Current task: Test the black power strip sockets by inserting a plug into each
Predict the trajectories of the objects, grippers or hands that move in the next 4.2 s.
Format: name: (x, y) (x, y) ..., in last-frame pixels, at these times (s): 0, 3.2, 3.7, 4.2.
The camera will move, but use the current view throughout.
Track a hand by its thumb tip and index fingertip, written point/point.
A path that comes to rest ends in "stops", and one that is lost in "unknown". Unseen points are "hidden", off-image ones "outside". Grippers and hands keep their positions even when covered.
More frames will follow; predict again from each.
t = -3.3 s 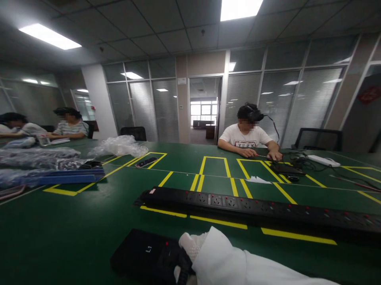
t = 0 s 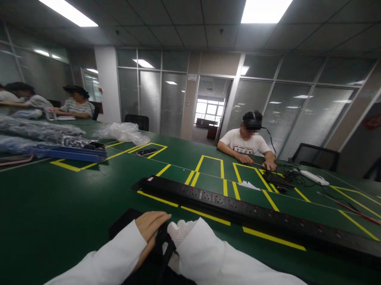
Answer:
left hand: (150, 230)/(170, 219) (170, 248)/(171, 230) (166, 245)/(172, 230) (164, 235)/(173, 228)

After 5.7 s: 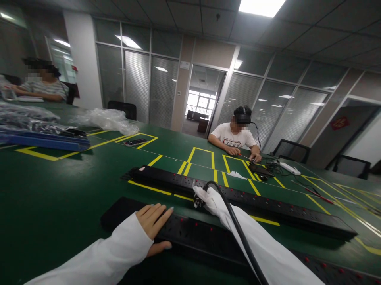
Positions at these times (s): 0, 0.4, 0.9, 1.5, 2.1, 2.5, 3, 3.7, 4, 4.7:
black plug with cable: hidden (190, 212) (181, 231) (178, 228) (171, 230) stops
left hand: (167, 238)/(172, 209) (165, 238)/(172, 208) (166, 237)/(172, 208) (162, 245)/(175, 212) (162, 244)/(170, 218) (163, 243)/(168, 221) (161, 242)/(168, 219) (158, 235)/(167, 220) (161, 241)/(170, 219) (161, 241)/(170, 218)

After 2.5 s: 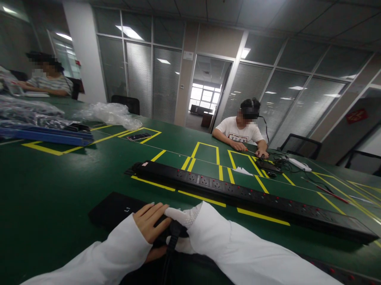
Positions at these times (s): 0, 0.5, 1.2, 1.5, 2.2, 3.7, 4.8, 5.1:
left hand: (167, 242)/(172, 219) (164, 240)/(172, 217) (162, 233)/(171, 218) (165, 239)/(174, 217) stops
right hand: (170, 226)/(166, 212) (171, 241)/(170, 216) (172, 239)/(173, 222) stops

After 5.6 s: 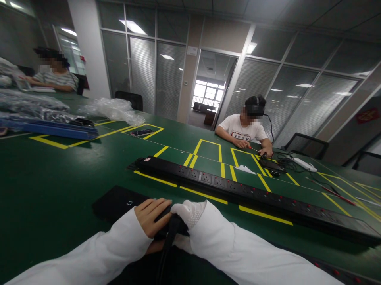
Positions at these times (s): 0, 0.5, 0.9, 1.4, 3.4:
black plug with cable: (175, 225) (175, 226) (176, 225) (176, 226) (198, 222)
left hand: (166, 232)/(173, 213) (165, 227)/(170, 216) (167, 231)/(171, 216) (166, 234)/(172, 215) (174, 234)/(183, 212)

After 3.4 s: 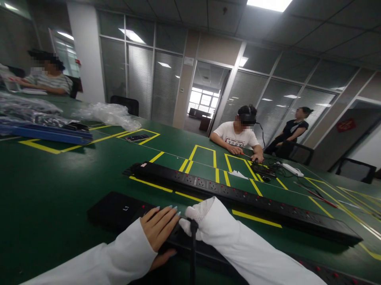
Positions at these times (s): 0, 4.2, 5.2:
black plug with cable: (193, 225) (171, 230) (171, 231)
black power strip labeled L1: (127, 211) (113, 209) (111, 210)
left hand: (169, 239)/(179, 216) (157, 232)/(172, 215) (156, 239)/(170, 216)
right hand: (183, 214)/(189, 213) (171, 231)/(174, 218) (169, 235)/(172, 221)

